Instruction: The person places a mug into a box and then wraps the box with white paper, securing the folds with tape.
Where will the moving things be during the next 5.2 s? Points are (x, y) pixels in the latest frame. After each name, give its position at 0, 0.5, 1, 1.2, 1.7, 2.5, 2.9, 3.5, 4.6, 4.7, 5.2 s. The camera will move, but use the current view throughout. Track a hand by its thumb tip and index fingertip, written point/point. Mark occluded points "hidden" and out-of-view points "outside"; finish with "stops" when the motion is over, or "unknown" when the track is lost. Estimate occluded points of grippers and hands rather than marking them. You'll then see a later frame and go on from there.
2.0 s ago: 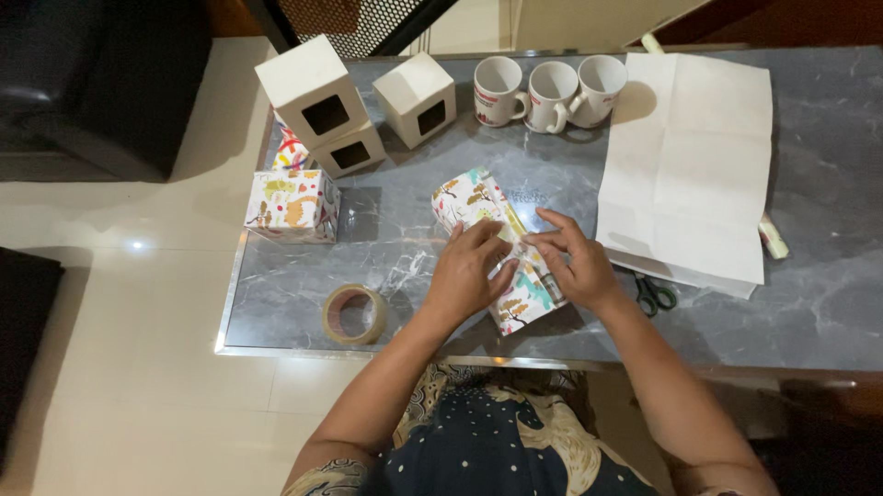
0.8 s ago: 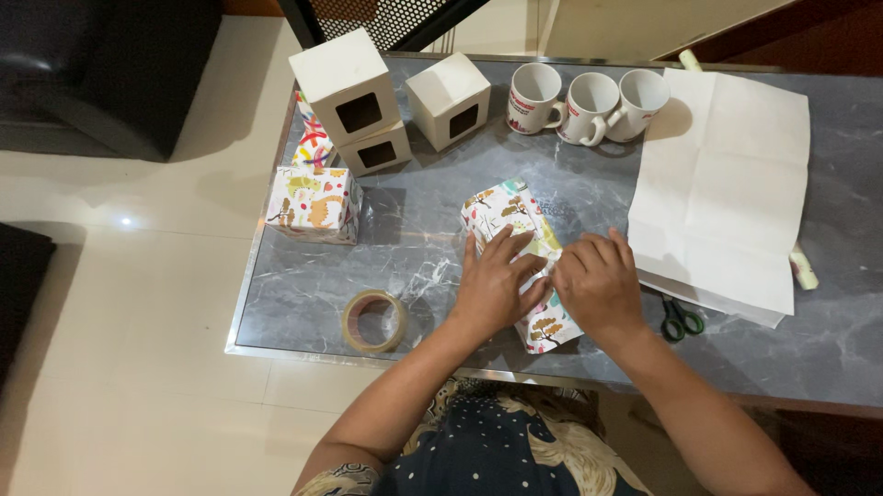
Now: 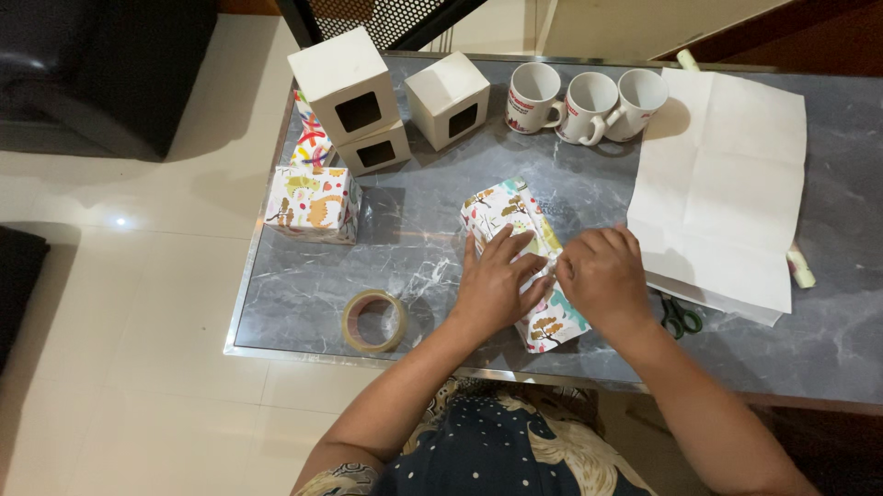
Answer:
left hand: (546, 282)/(539, 265) (545, 280)/(539, 263) (544, 280)/(540, 258) (544, 281)/(541, 262) (541, 279)/(538, 256) (541, 283)/(539, 252) (540, 282)/(538, 245) (543, 283)/(533, 239) (515, 284)/(494, 246) (505, 303)/(482, 266) (466, 247)/(479, 221)
right hand: (563, 260)/(569, 261) (559, 265)/(563, 263) (557, 272)/(550, 253) (556, 272)/(545, 249) (551, 273)/(544, 248) (581, 283)/(552, 260) (581, 286)/(550, 258) (574, 286)/(546, 256) (607, 303)/(599, 271) (585, 316)/(577, 283) (571, 300)/(576, 266)

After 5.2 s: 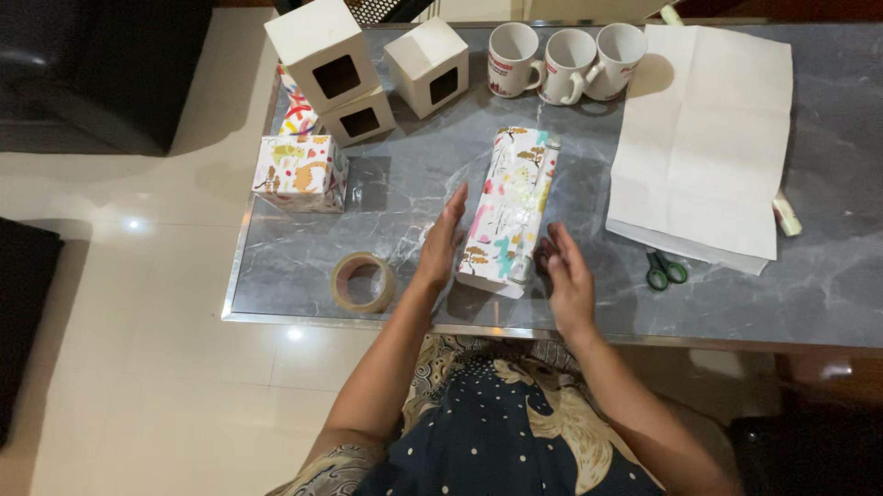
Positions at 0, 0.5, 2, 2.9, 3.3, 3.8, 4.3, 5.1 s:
long box in colorful dinosaur wrapping paper: (508, 208) (505, 189) (500, 191) (496, 184) (498, 183) (499, 184) (499, 192) (499, 192)
left hand: (447, 208)/(462, 186) (480, 190)/(474, 158) (492, 224)/(484, 212) (495, 221)/(497, 201) (492, 221)/(495, 196) (493, 222)/(497, 197) (415, 306)/(404, 281) (382, 313)/(366, 292)
right hand: (555, 259)/(559, 225) (546, 178)/(537, 160) (521, 221)/(524, 210) (526, 256)/(539, 246) (530, 261)/(542, 219) (527, 243)/(530, 239) (482, 317)/(483, 312) (386, 251)/(380, 223)

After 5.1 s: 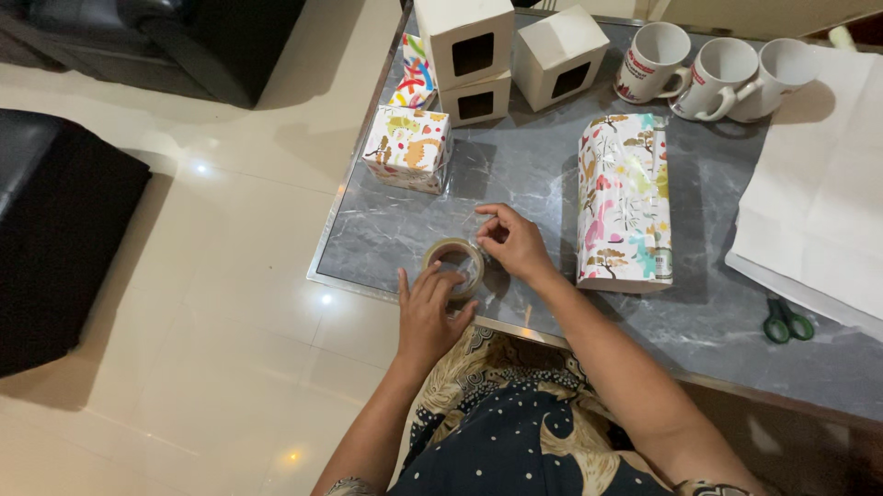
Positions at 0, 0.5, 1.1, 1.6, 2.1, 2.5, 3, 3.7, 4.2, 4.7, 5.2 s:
roll of clear tape: (453, 267) (452, 267) (452, 267) (453, 270) (535, 346) (581, 381) (573, 398) (571, 398) (561, 394) stops
green and black scissors: (781, 311) (781, 311) (781, 311) (781, 311) (781, 311) (781, 311) (781, 311) (781, 311) (781, 311) (788, 283) (765, 302)
left hand: (471, 304)/(460, 280) (471, 304)/(461, 281) (469, 303)/(462, 284) (465, 303)/(463, 289) (535, 378)/(520, 349) (586, 395)/(555, 328) (577, 383)/(555, 341) (575, 384)/(564, 350) (563, 379)/(558, 349) stops
right hand: (479, 240)/(478, 210) (482, 248)/(476, 201) (490, 232)/(485, 202) (482, 240)/(480, 203) (553, 299)/(536, 258) (590, 327)/(581, 300) (584, 326)/(576, 297) (579, 331)/(562, 298) (596, 304)/(601, 283) (785, 291)/(806, 283) (758, 323)/(781, 321)

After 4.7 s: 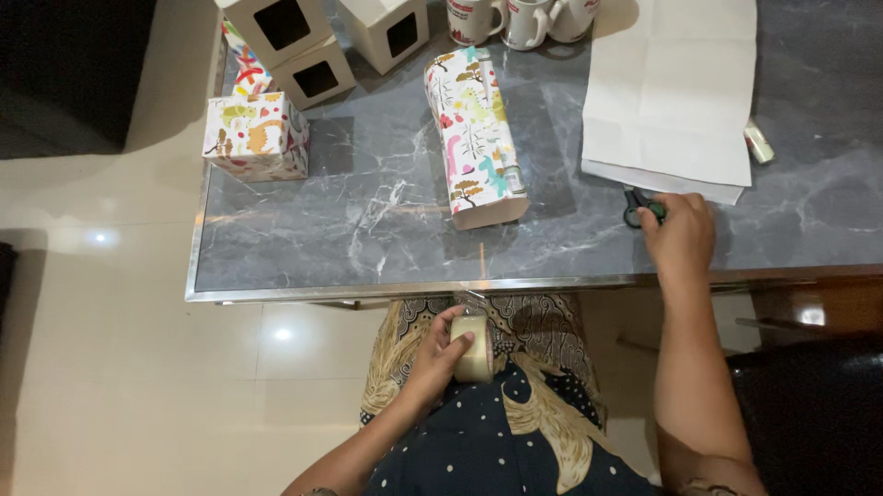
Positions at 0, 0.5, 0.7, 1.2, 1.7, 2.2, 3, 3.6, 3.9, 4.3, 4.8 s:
roll of clear tape: (472, 347) (468, 349) (467, 349) (463, 350) (464, 351) (465, 352) (466, 352) (467, 354) (456, 358) (382, 276) (353, 243)
green and black scissors: (635, 200) (622, 223) (605, 231) (554, 292) (529, 296) (520, 298) (520, 298) (511, 299) (508, 305) (587, 260) (580, 244)
left hand: (469, 336)/(464, 310) (468, 336)/(462, 309) (466, 335)/(462, 309) (462, 333)/(460, 308) (462, 334)/(460, 310) (461, 335)/(462, 311) (463, 335)/(461, 312) (463, 336)/(463, 312) (454, 344)/(455, 315) (396, 282)/(382, 231) (385, 271)/(379, 215)
right hand: (643, 209)/(657, 199) (630, 244)/(649, 237) (627, 251)/(640, 237) (579, 301)/(592, 282) (552, 302)/(560, 292) (540, 304)/(548, 298) (540, 300)/(550, 301) (530, 302)/(539, 300) (531, 308)/(538, 300) (613, 274)/(626, 255) (611, 262)/(611, 255)

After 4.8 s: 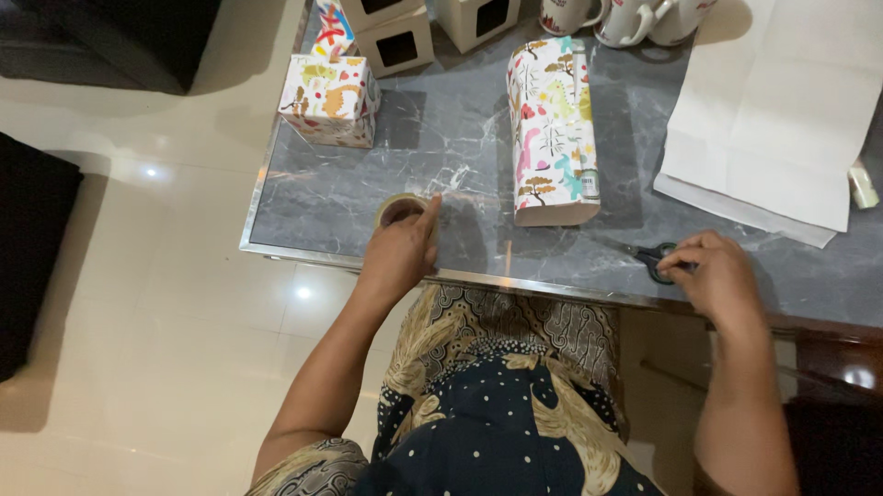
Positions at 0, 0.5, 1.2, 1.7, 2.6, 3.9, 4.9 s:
green and black scissors: (646, 255) (657, 254) (657, 254) (657, 254) (657, 254) (657, 254) (632, 242)
left hand: (431, 254)/(434, 196) (437, 262)/(425, 186) (490, 243)/(498, 217) (536, 155)/(545, 144) (548, 167)/(543, 160) (544, 167)/(544, 149) (546, 173)/(547, 152)
right hand: (667, 276)/(668, 269) (534, 307)/(536, 293) (527, 294)/(529, 288) (625, 173)/(630, 172) (582, 179)/(584, 174) (658, 207)/(661, 210) (631, 254)/(633, 235)

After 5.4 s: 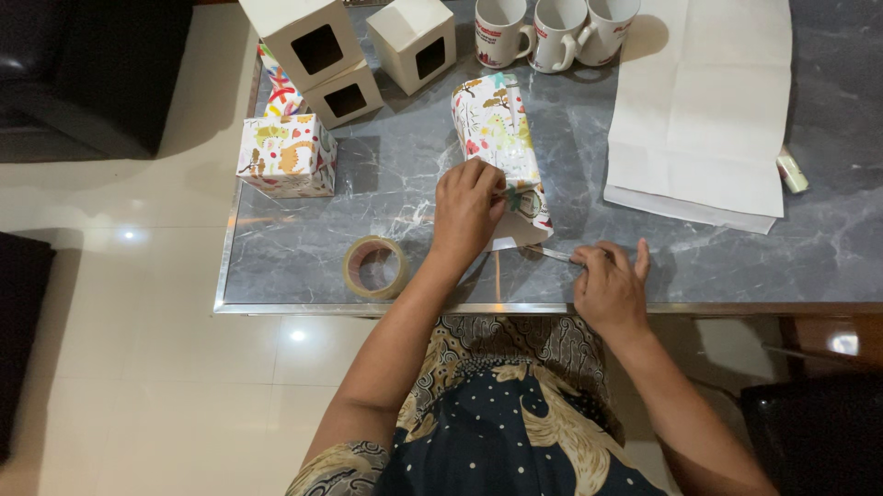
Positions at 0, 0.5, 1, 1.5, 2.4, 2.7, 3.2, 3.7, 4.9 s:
green and black scissors: (577, 259) (575, 277) (575, 279) (587, 285) stops
left hand: (501, 204)/(499, 184) (501, 205)/(500, 186) (500, 203)/(498, 185) (500, 204)/(498, 186) (502, 201)/(505, 180) (503, 201)/(506, 180) (499, 199)/(501, 159) (485, 201)/(457, 166) (495, 190)/(503, 175)
right hand: (587, 269)/(582, 252) (576, 292)/(574, 253) (578, 295)/(568, 260) (580, 274)/(584, 253) (530, 206)/(550, 206) (550, 225)/(568, 225) (516, 193)/(516, 184) (505, 199)/(510, 187) (513, 255)/(515, 250)

